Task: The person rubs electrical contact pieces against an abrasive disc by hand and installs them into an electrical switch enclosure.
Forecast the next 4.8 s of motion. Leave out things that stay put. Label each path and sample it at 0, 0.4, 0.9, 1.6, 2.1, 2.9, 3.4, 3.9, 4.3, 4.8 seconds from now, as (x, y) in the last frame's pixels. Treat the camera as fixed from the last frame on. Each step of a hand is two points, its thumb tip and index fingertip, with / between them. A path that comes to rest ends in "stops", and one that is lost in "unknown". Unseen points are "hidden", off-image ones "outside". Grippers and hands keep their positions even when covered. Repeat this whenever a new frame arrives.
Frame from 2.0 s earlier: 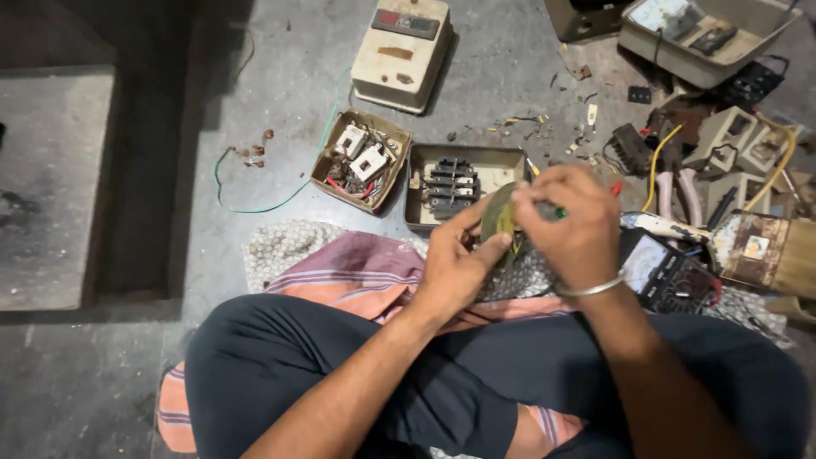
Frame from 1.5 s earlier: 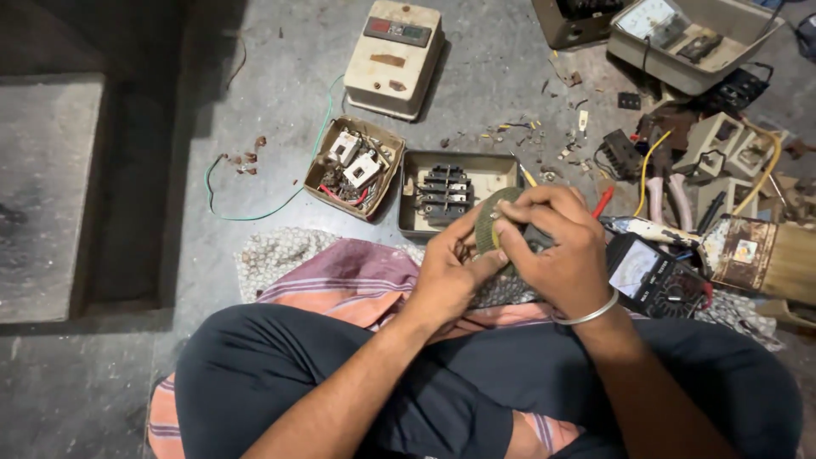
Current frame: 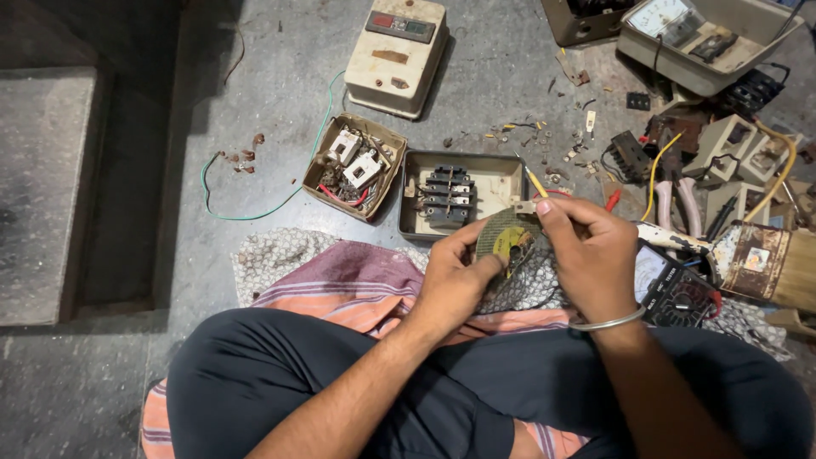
green abrasive disc with yellow label: (505, 241) (497, 244) (495, 242) (494, 229) stops
left hand: (502, 261)/(512, 224) (497, 247)/(502, 232) (498, 264)/(508, 218) (496, 258)/(499, 206) (498, 265)/(502, 201) (497, 262)/(501, 203) (503, 261)/(506, 205) (504, 266)/(500, 204) (496, 268)/(498, 200) (497, 271)/(500, 210)
right hand: (543, 207)/(540, 200) (548, 207)/(534, 208) (506, 236)/(508, 218) (494, 228)/(502, 226) (499, 232)/(502, 220) (499, 234)/(504, 230) (500, 228)/(510, 221) (498, 229)/(502, 217) (506, 231)/(512, 219) (508, 219)/(515, 210)

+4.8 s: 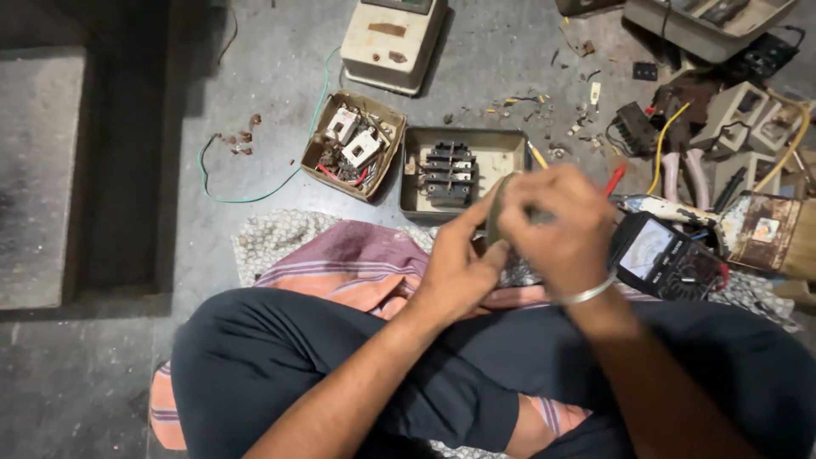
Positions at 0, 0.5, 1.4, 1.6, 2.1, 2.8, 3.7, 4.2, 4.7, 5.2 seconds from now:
green abrasive disc with yellow label: (500, 209) (498, 211) (497, 203) (497, 206) (509, 193) (495, 206) (508, 250) (590, 191) (532, 206) (547, 214)
small flat metal contact piece: hidden hidden hidden hidden (504, 185) (544, 175) hidden hidden hidden (507, 198)
left hand: (500, 250)/(503, 187) (500, 245)/(508, 183) (503, 239)/(502, 180) (503, 239)/(503, 183) (508, 232)/(506, 168) (486, 230)/(498, 182) (487, 192)/(493, 199) (492, 193)/(498, 203) (497, 194)/(507, 199) (494, 198)/(505, 200)
right hand: (510, 195)/(518, 185) (510, 195)/(515, 186) (511, 196)/(519, 190) (509, 197)/(517, 191) (517, 200)/(528, 182) (561, 177)/(552, 177) (545, 206)/(518, 210) (604, 183)/(622, 177) (520, 232)/(535, 212) (531, 208)/(568, 159)

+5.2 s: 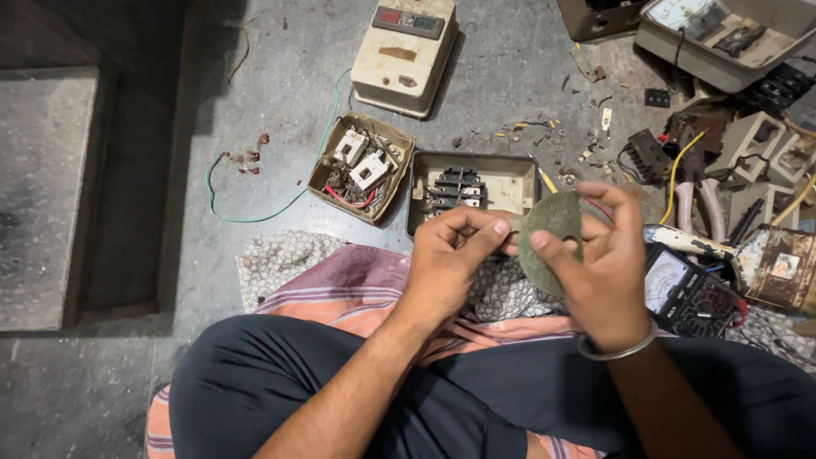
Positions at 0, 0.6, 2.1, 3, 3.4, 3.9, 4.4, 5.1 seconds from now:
green abrasive disc with yellow label: (555, 242) (555, 241) (555, 243) (544, 254) (531, 264) (532, 260) (535, 253) (526, 259)
right hand: (538, 237)/(577, 188) (542, 227)/(570, 180) (537, 223)/(575, 186) (527, 231)/(560, 196) (524, 235)/(558, 201) (518, 239)/(548, 203) stops

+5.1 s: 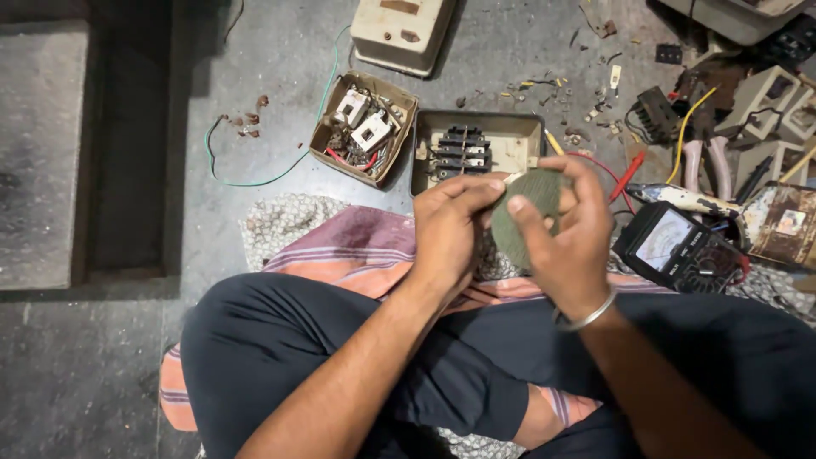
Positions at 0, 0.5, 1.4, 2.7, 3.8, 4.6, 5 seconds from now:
green abrasive disc with yellow label: (530, 218) (537, 217) (562, 195) (563, 197) (624, 186) (593, 259) (594, 252)
small flat metal contact piece: (513, 179) (516, 179) (520, 185) (522, 194) (522, 183) (553, 192) (550, 181)
left hand: (495, 185)/(505, 180) (498, 186)/(507, 184) (505, 191)/(512, 189) (506, 198)/(516, 194) (504, 185)/(511, 188) (522, 218)/(546, 189) (527, 189)/(536, 191)
right hand: (523, 193)/(552, 155) (531, 191)/(559, 152) (543, 188)/(571, 149) (543, 181)/(570, 146) (629, 160)/(657, 122) (572, 191)/(553, 199) (578, 181)/(567, 191)

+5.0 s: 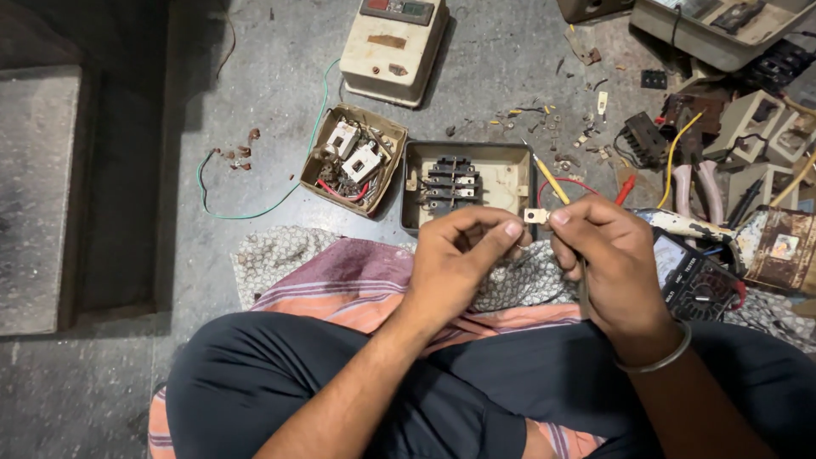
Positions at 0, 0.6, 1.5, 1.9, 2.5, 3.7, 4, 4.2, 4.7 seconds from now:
green abrasive disc with yellow label: (584, 288) (586, 308) hidden hidden (585, 219) (534, 231) (551, 214) (534, 234) (528, 244)
small flat metal contact piece: (537, 217) (527, 230) (524, 223) (529, 235) (527, 229) hidden hidden hidden hidden
left hand: (514, 227)/(523, 228) (507, 225)/(514, 228) (511, 222)/(519, 223) (520, 221)/(524, 242) (517, 224)/(527, 242) (496, 227)/(506, 231) (502, 231)/(510, 232) (496, 228)/(507, 236) (492, 228)/(499, 230)
right hand: (564, 218)/(554, 226) (551, 230)/(542, 238) (544, 235)/(532, 223) (543, 233)/(535, 235) (610, 200)/(636, 175) (532, 203)/(546, 190) (541, 201)/(558, 189) (527, 209)/(546, 193) (519, 218)/(536, 199)

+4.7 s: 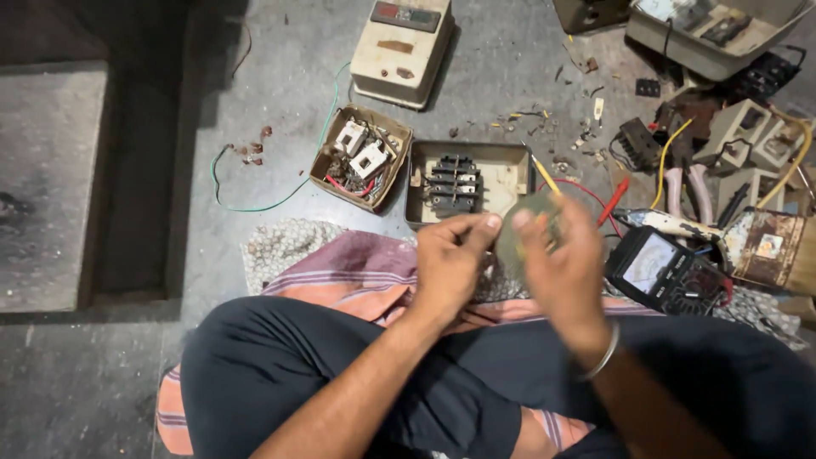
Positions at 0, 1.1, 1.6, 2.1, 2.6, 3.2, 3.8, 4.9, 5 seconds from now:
green abrasive disc with yellow label: (529, 236) (535, 230) (529, 239) (522, 246) (561, 225) (554, 213) (550, 218) (531, 241) (551, 215)
small flat metal contact piece: hidden hidden hidden (510, 204) (503, 216) hidden hidden hidden (514, 225)
left hand: (495, 220)/(502, 223) (498, 222)/(508, 227) (498, 211)/(506, 213) (493, 207)/(502, 207) (488, 212)/(499, 223) (512, 231)/(521, 237) (516, 237)/(521, 247) (498, 218)/(504, 221) (501, 225)/(510, 231)
right hand: (521, 210)/(537, 193) (529, 209)/(548, 188) (524, 209)/(544, 187) (532, 226)/(546, 201) (562, 207)/(576, 165) (550, 201)/(563, 165) (546, 204)/(554, 162) (534, 224)/(548, 179) (548, 204)/(562, 160)

